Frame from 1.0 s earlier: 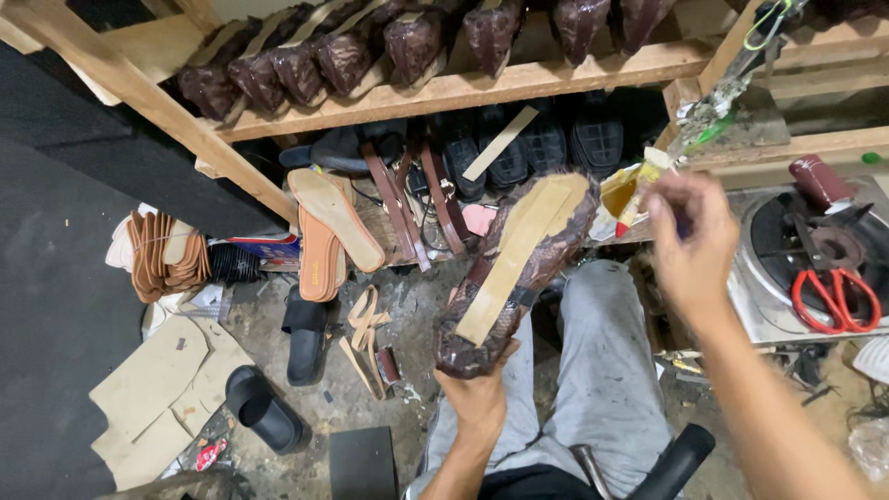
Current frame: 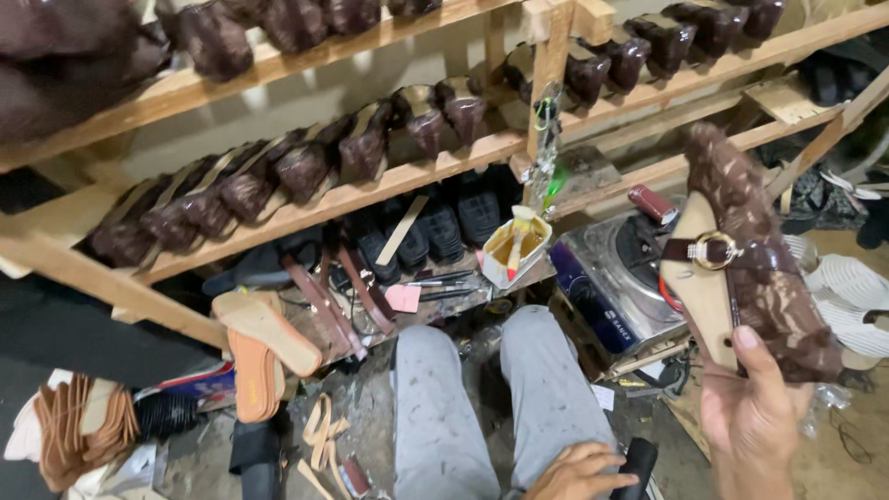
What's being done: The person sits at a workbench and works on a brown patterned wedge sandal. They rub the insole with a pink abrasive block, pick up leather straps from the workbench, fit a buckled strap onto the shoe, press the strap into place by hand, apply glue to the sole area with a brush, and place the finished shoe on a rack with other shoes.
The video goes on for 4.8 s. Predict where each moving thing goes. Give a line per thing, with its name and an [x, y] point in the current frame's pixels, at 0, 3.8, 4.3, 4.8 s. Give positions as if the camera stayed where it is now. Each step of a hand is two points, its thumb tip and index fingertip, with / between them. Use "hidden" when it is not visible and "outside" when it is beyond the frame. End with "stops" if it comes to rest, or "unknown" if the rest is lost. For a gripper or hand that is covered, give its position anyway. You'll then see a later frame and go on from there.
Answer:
brown patterned shoe on a last: hidden [811, 124] [644, 337] [565, 347]
left hand: [614, 497]/[641, 477] [623, 413]/[617, 405] [634, 478]/[637, 439] [499, 356]/[518, 328]
right hand: [736, 339]/[782, 288] [841, 186]/[839, 150] [710, 383]/[687, 358] [630, 384]/[614, 355]

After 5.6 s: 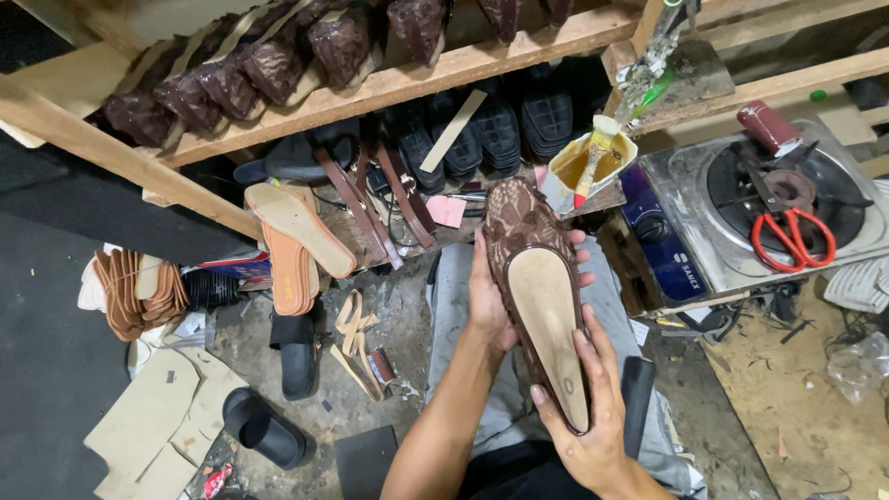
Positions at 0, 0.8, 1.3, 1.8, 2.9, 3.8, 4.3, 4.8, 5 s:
brown patterned shoe on a last: [539, 294] [550, 296] [538, 284] [538, 287] [541, 283] [555, 280] [493, 294] [501, 296] [501, 297]
left hand: [473, 228]/[555, 213] [462, 235]/[524, 220] [455, 253]/[501, 225] [463, 257]/[507, 233] [482, 261]/[506, 237] [495, 271]/[491, 240] [434, 272]/[492, 255] [449, 267]/[514, 261] [452, 268]/[521, 263]
right hand: [537, 388]/[576, 332] [587, 361]/[567, 311] [594, 334]/[543, 321] [587, 334]/[537, 324] [609, 329]/[562, 318] [607, 335]/[590, 308] [551, 369]/[565, 297] [567, 347]/[559, 311] [569, 350]/[559, 313]

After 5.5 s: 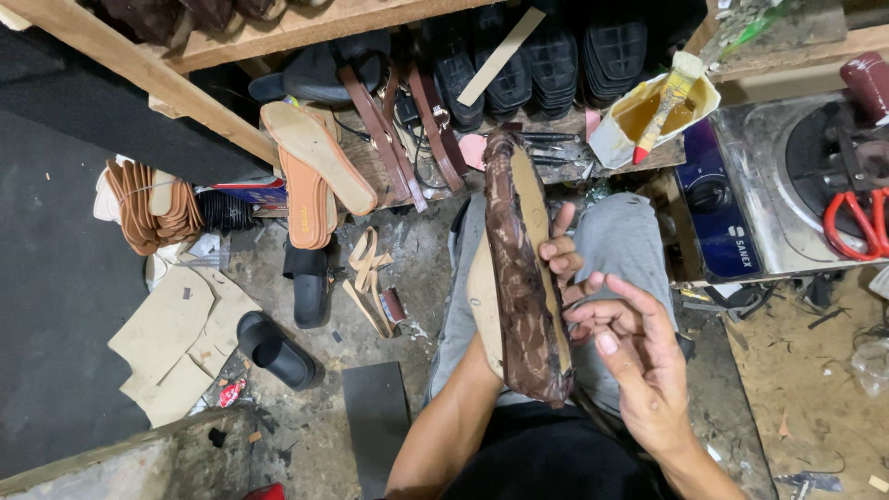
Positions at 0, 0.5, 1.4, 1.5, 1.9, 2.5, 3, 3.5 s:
brown patterned shoe on a last: [520, 271] [595, 232] [552, 260] [544, 257] [534, 257] [541, 258] [539, 249] [554, 238]
small flat pink piece: [474, 150] [474, 150] [474, 150] [474, 150] [467, 142] [473, 151] [467, 139] [489, 244]
left hand: [507, 224]/[571, 215] [592, 277]/[558, 207] [503, 280]/[471, 244] [498, 281]/[466, 247] [492, 279]/[462, 246] [495, 276]/[468, 245] [486, 245]/[467, 232] [502, 266]/[486, 213]
right hand: [603, 336]/[609, 279] [587, 342]/[625, 274] [501, 165]/[494, 134] [488, 166]/[484, 129] [492, 162]/[489, 143] [489, 164]/[476, 126] [495, 163]/[492, 130] [515, 262]/[519, 203]

